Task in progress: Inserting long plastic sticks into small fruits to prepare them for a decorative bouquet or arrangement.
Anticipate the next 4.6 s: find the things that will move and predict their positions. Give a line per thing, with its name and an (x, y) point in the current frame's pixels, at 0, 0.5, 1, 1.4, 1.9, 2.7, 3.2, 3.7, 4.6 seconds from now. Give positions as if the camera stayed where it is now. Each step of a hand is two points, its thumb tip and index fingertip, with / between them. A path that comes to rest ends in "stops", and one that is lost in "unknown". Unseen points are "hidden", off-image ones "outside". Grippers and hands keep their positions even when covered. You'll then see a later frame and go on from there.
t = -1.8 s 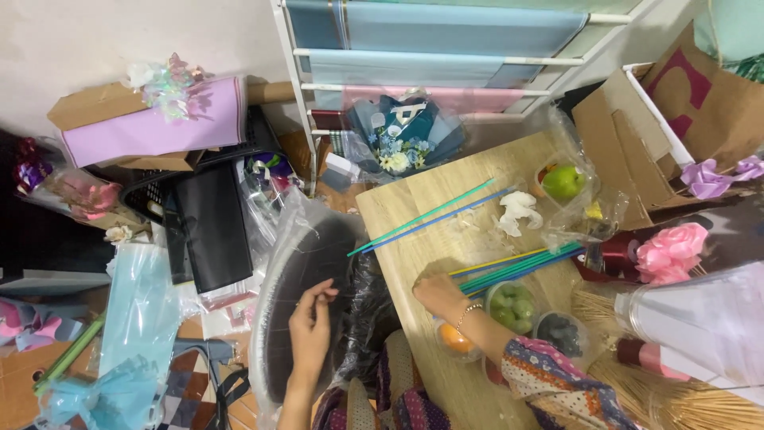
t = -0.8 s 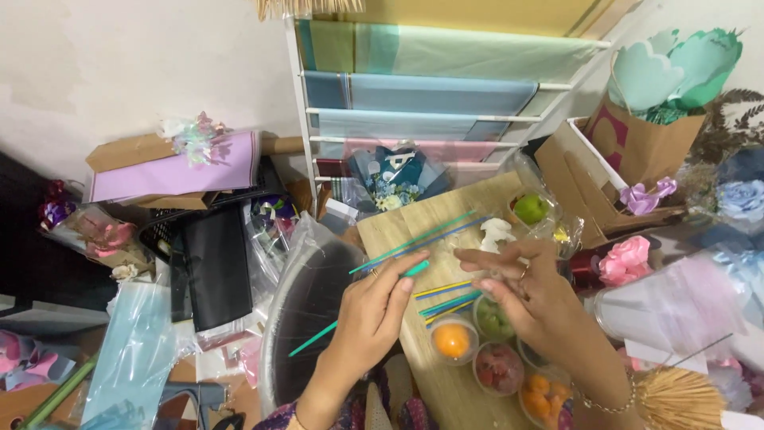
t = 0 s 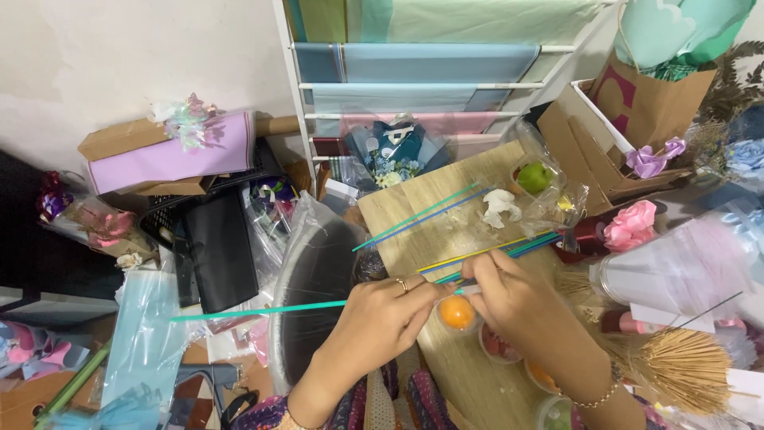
green plastic stick: (318, 307) (330, 314) (390, 310) (447, 221) (421, 207) stops
green plastic stick: hidden hidden hidden hidden hidden hidden (490, 259) (492, 257) (321, 256)
left hand: (434, 299)/(445, 294) (444, 305)/(447, 301) (433, 294)/(434, 288) (381, 251)/(384, 249) (379, 229)/(380, 225) (386, 232)/(387, 226) (422, 289)/(421, 283) (408, 277)/(408, 277) (309, 276)/(319, 251)
right hand: (465, 288)/(478, 288) (463, 304)/(485, 305) (505, 267)/(501, 261) (533, 207)/(543, 171) (478, 236)/(473, 234) (455, 229)/(456, 224) (439, 253)/(437, 255) (483, 242)/(473, 245) (398, 297)/(392, 288)

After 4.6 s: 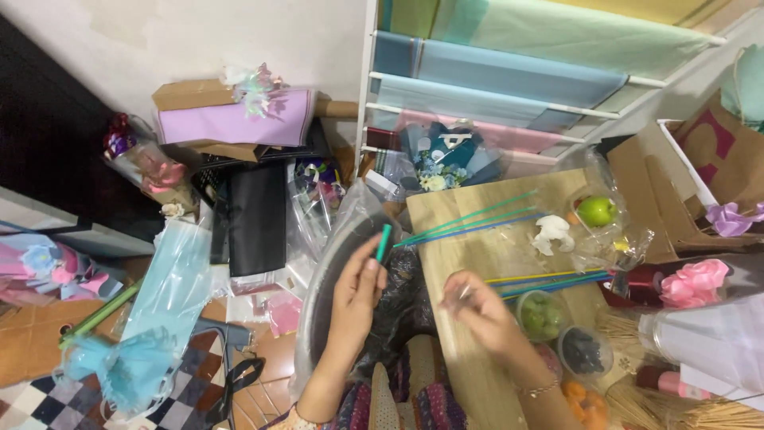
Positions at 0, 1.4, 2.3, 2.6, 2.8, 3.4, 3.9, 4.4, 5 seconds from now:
green plastic stick: (382, 245) (458, 302) (463, 214) stops
blue plastic stick: hidden hidden hidden hidden (539, 273) (539, 273) (468, 270) (391, 312) (369, 328)
left hand: (374, 263)/(385, 240) (440, 316)/(455, 309) (439, 223)/(443, 219) (441, 222)/(442, 220) (460, 259)/(462, 255) (439, 288)/(445, 282) (461, 291)/(457, 280) (428, 300)/(452, 266) (419, 318)/(467, 285)
right hand: (451, 303)/(446, 292) (499, 266)/(486, 258) (520, 251)/(512, 239) (510, 249)/(511, 246) (506, 254)/(507, 249) (482, 291)/(479, 293) (459, 273)/(465, 267) (526, 275)/(533, 262) (514, 292)/(506, 280)

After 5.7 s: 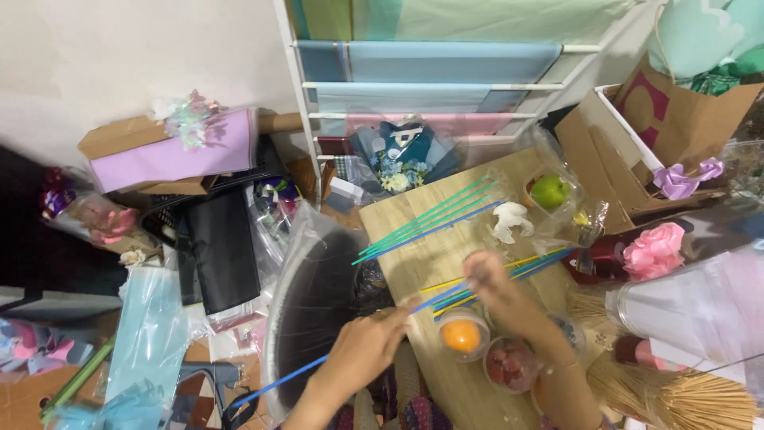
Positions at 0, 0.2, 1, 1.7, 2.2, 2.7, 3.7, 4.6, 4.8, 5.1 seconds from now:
blue plastic stick: (352, 344) (404, 273) (417, 214) (428, 217) stops
green plastic stick: hidden (496, 281) (496, 281) (496, 281) (496, 281) (504, 261) (525, 263) (560, 277) (559, 287) (549, 289)
small clear plastic holder: hidden hidden hidden hidden hidden hidden (383, 269) (370, 304) (369, 299) (366, 304)
left hand: (399, 329)/(417, 300) (381, 289)/(389, 284) (405, 225)/(406, 222) (413, 231)/(409, 229) (433, 241)/(435, 235) (452, 248)/(453, 232) (404, 274)/(395, 272) (364, 297)/(377, 290) (371, 302)/(376, 290) (372, 307)/(377, 299)
right hand: (476, 281)/(471, 273) (547, 232)/(557, 211) (508, 263)/(499, 256) (472, 275)/(467, 273) (469, 293)/(470, 293) (479, 277)/(474, 274) (474, 263)/(440, 249) (454, 299)/(428, 294) (463, 293)/(438, 287) (454, 293)/(429, 288)

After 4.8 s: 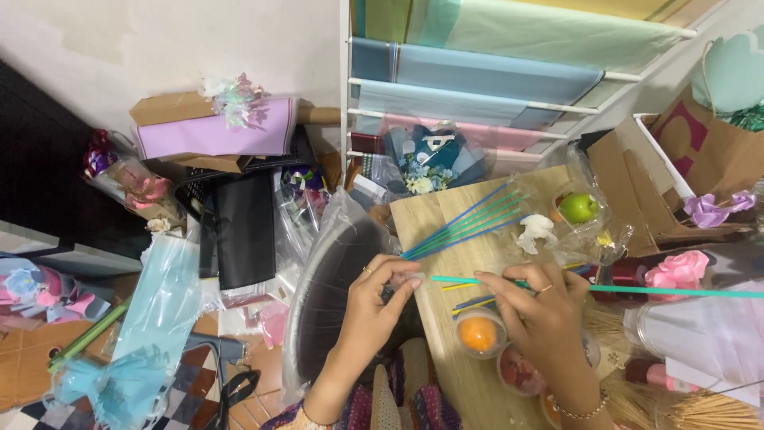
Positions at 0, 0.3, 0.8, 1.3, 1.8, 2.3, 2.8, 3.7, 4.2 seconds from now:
green plastic stick: (597, 288) (589, 286) (590, 281) (584, 274) (498, 217) (463, 232) stops
blue plastic stick: hidden hidden hidden hidden (510, 296) (510, 296) (510, 296) (565, 263) (544, 275)
left hand: (416, 280)/(421, 270) (418, 284)/(421, 278) (423, 288)/(426, 282) (429, 267)/(386, 223) (442, 271)/(444, 263) (434, 249)/(437, 243) (429, 263)/(430, 257) (409, 276)/(420, 253) (350, 303)/(334, 273)
right hand: (501, 285)/(479, 275) (492, 283)/(471, 275) (499, 284)/(469, 278) (525, 251)/(516, 238) (571, 221)/(572, 209) (535, 278)/(533, 268) (476, 300)/(474, 299) (505, 265)/(492, 257) (473, 259)/(457, 248)

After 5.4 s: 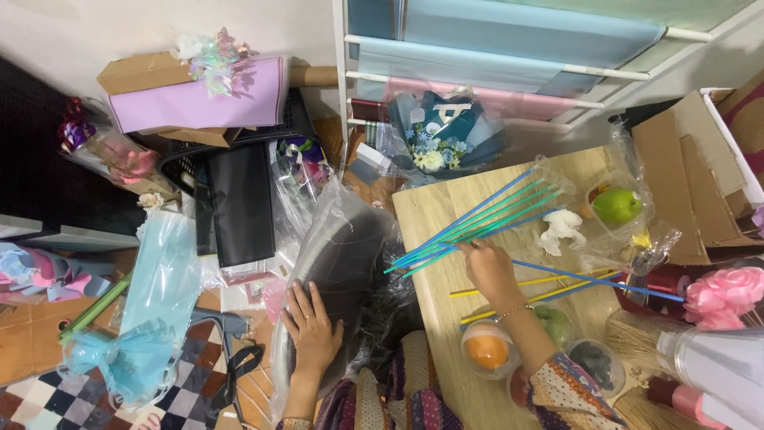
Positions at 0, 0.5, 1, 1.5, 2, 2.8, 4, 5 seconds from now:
blue plastic stick: (563, 272) (568, 271) outside outside outside outside outside outside
left hand: (339, 320)/(311, 285) (350, 310)/(325, 276) (539, 278)/(553, 264) (563, 293)/(560, 291) outside outside outside outside
right hand: (475, 256)/(456, 243) (474, 257)/(457, 241) outside outside outside outside outside outside

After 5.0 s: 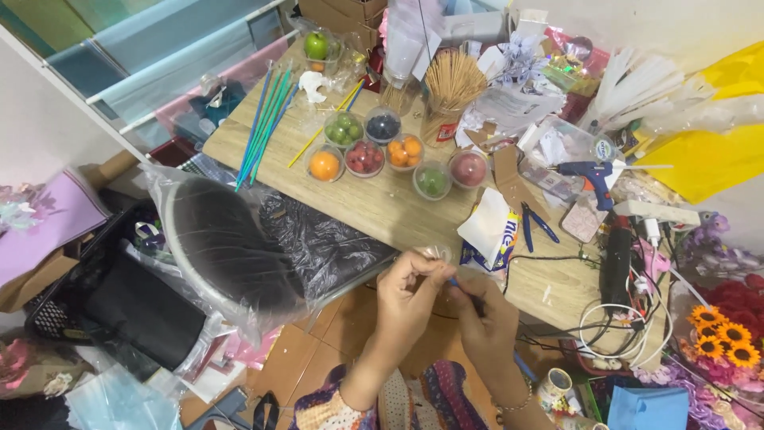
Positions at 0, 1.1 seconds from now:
blue plastic stick: (492, 328) (423, 292)
small clear plastic holder: (434, 258) (397, 216)
left hand: (448, 270)/(439, 278) (402, 222)/(393, 229)
right hand: (455, 289)/(455, 287) (410, 253)/(413, 261)

